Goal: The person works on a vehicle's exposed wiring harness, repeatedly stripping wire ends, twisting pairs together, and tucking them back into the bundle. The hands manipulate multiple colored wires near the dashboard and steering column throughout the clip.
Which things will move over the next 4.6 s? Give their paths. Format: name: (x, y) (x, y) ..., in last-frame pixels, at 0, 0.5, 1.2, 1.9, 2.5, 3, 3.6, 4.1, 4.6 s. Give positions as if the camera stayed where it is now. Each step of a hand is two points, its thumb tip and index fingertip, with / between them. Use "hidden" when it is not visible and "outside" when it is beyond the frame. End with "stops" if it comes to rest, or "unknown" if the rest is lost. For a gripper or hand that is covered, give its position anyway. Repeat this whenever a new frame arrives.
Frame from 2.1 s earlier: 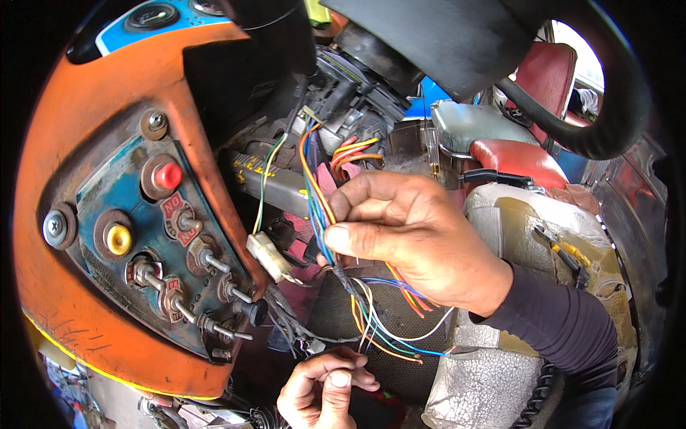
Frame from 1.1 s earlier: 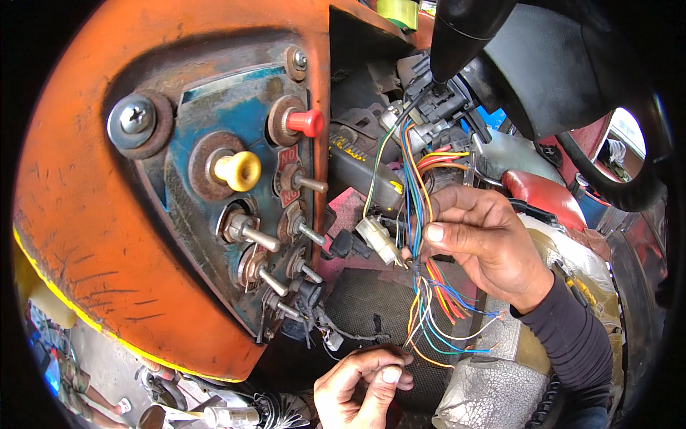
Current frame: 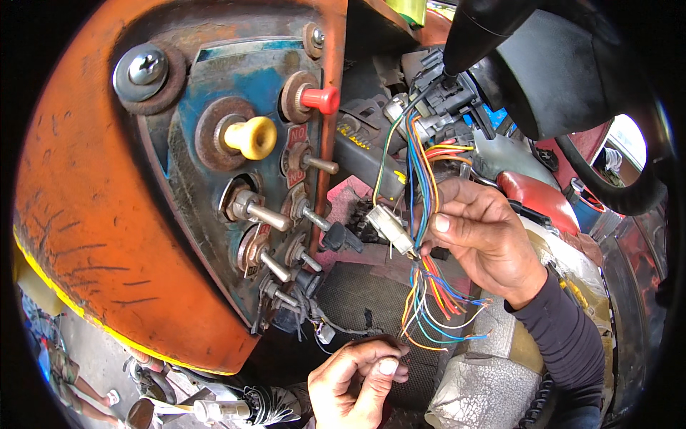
multicolored wiring harness: (418, 253) (409, 253) (412, 257) (412, 262) (408, 263) (408, 260) (412, 262) (407, 260) (400, 260)
left hand: (384, 361)/(388, 352) (373, 350)/(377, 350) (370, 339)/(378, 330) (400, 341)/(406, 333) (381, 338)/(390, 332) (362, 334)/(372, 328) (359, 330)/(367, 325) (357, 325)/(367, 320) (351, 326)/(362, 317)
right hand: (437, 221)/(420, 204) (432, 222)/(416, 208) (426, 220)/(417, 214) (416, 281)/(423, 263) (424, 290)/(413, 284) (424, 277)/(416, 280) (416, 276)/(413, 284) (441, 265)/(429, 253) (406, 305)/(393, 293)

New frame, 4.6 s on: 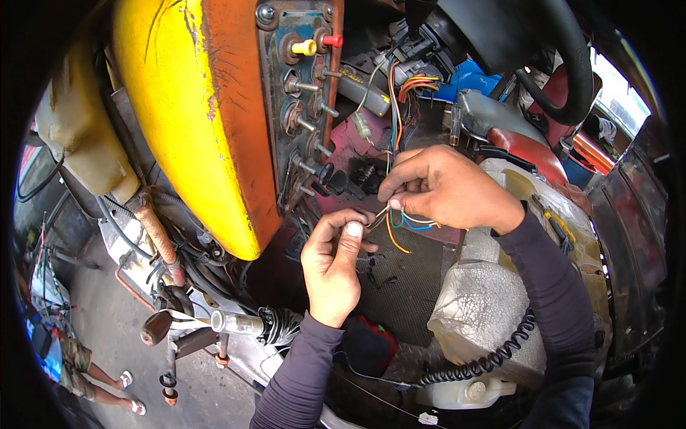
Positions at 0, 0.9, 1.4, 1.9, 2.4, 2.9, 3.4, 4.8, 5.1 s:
left hand: (355, 222)/(365, 218) (351, 219)/(360, 214) (352, 216)/(360, 211) (359, 221)/(356, 203) (359, 218)/(359, 208) (346, 209)/(345, 205) (348, 223)/(349, 218) (398, 178)/(395, 174) (398, 183)/(395, 182)
right hand: (400, 203)/(389, 196) (398, 222)/(392, 208) (395, 214)/(388, 206) (391, 210)/(386, 202) (384, 219)/(375, 208) (402, 214)/(399, 209) (440, 171)/(434, 168) (415, 187)/(417, 168) (422, 183)/(413, 166)

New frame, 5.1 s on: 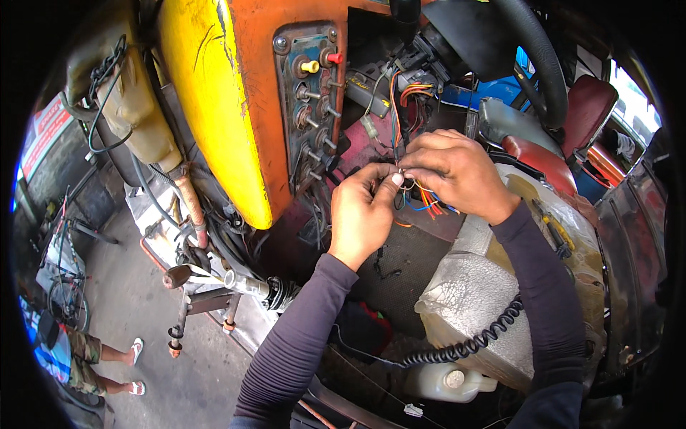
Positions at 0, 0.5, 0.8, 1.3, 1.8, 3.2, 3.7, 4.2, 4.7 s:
multicolored wiring harness: (400, 163) (402, 165) (399, 163) (400, 164) (399, 166) (399, 165) (414, 162) (401, 163) (402, 159)
left hand: (395, 177)/(394, 177) (404, 185)/(400, 178) (398, 179)/(395, 178) (396, 179)/(393, 179) (403, 181)/(400, 181) (379, 192)/(384, 187) (383, 198)/(389, 193) (380, 204)/(382, 194) (353, 200)/(355, 193)
right hand: (414, 177)/(407, 162) (415, 171)/(413, 175) (413, 176)/(407, 164) (418, 168)/(406, 155) (414, 159)/(412, 165) (435, 192)/(422, 174) (448, 131)/(445, 135) (442, 175)/(435, 156) (476, 147)/(472, 124)

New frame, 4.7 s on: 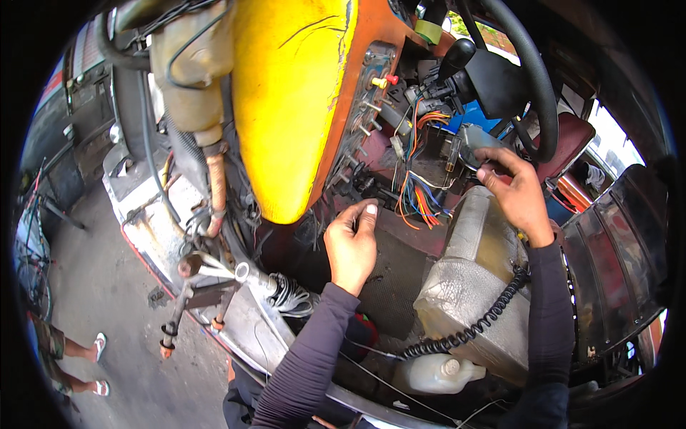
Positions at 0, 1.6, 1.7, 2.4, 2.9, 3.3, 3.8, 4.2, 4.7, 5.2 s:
test light probe with coiled cord: hidden (538, 273) (538, 273) (538, 273) (532, 262) (525, 246) (508, 246) (479, 249) (466, 246) (466, 246)
left hand: (370, 207)/(370, 201) (380, 289)/(383, 292) (381, 288)/(384, 288) (407, 225)/(406, 221) (383, 217)/(384, 211) (402, 225)/(403, 213) (409, 225)/(410, 210) (410, 225)/(413, 212) (410, 225)/(412, 214) (404, 224)/(404, 217)
right hand: (481, 174)/(479, 155) (372, 291)/(373, 286) (373, 292)/(373, 288) (449, 209)/(450, 204) (520, 258)/(534, 252) (519, 256)/(527, 242) (497, 245)/(501, 229) (471, 230)/(467, 216) (445, 223)/(441, 212) (444, 226)/(440, 220)

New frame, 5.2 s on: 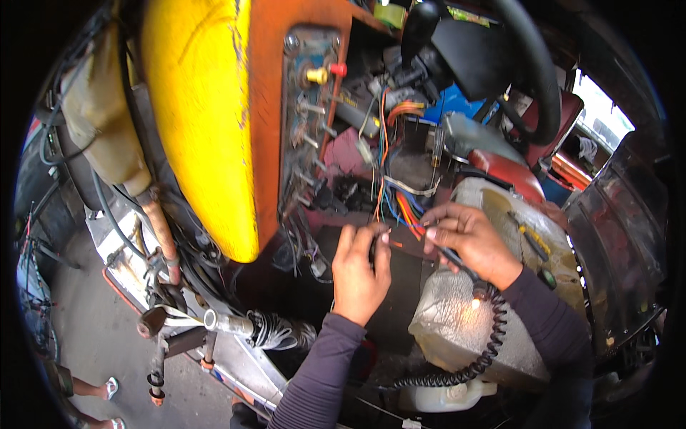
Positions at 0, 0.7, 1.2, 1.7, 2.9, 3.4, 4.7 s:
test light probe with coiled cord: (456, 261) (476, 168) (458, 55) (456, 273) (432, 261) (454, 264) (414, 252)
black steering column stalk lever: (411, 32) (411, 32) (439, 25) (423, 32) stops
right hand: (429, 233)/(424, 226) (434, 105)/(447, 78) (402, 18)/(447, 21) (429, 235)/(423, 222) (397, 225)/(396, 219) (429, 226)/(424, 217) (395, 235)/(403, 217)

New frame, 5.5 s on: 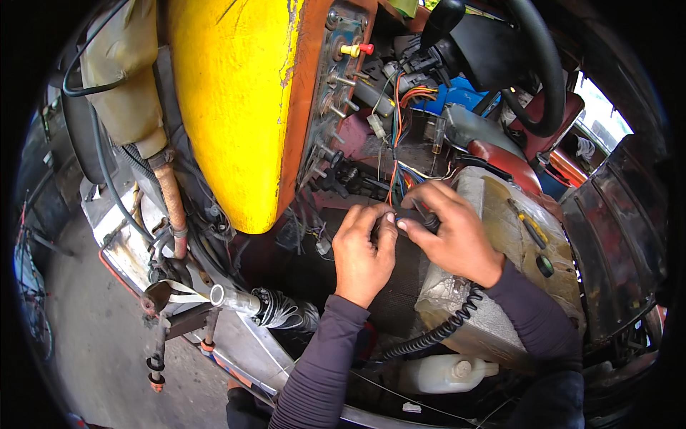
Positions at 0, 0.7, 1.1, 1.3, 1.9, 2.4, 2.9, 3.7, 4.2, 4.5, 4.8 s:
test light probe with coiled cord: (434, 225) (443, 235) (458, 251) (456, 252) (502, 75) (487, 199) (449, 231) (450, 257) (456, 240) (447, 233) (447, 235)
left hand: (386, 216)/(387, 211) (384, 215)/(384, 209) (379, 210)/(379, 207) stops
right hand: (409, 217)/(412, 199) (416, 206)/(408, 196) (425, 242)/(411, 227) (421, 241)/(408, 229) (432, 18)/(474, 13) (464, 125)/(450, 132) (406, 208)/(407, 195) (409, 242)/(412, 226) (419, 217)/(414, 187) (408, 211)/(408, 196) (408, 213)/(408, 198)

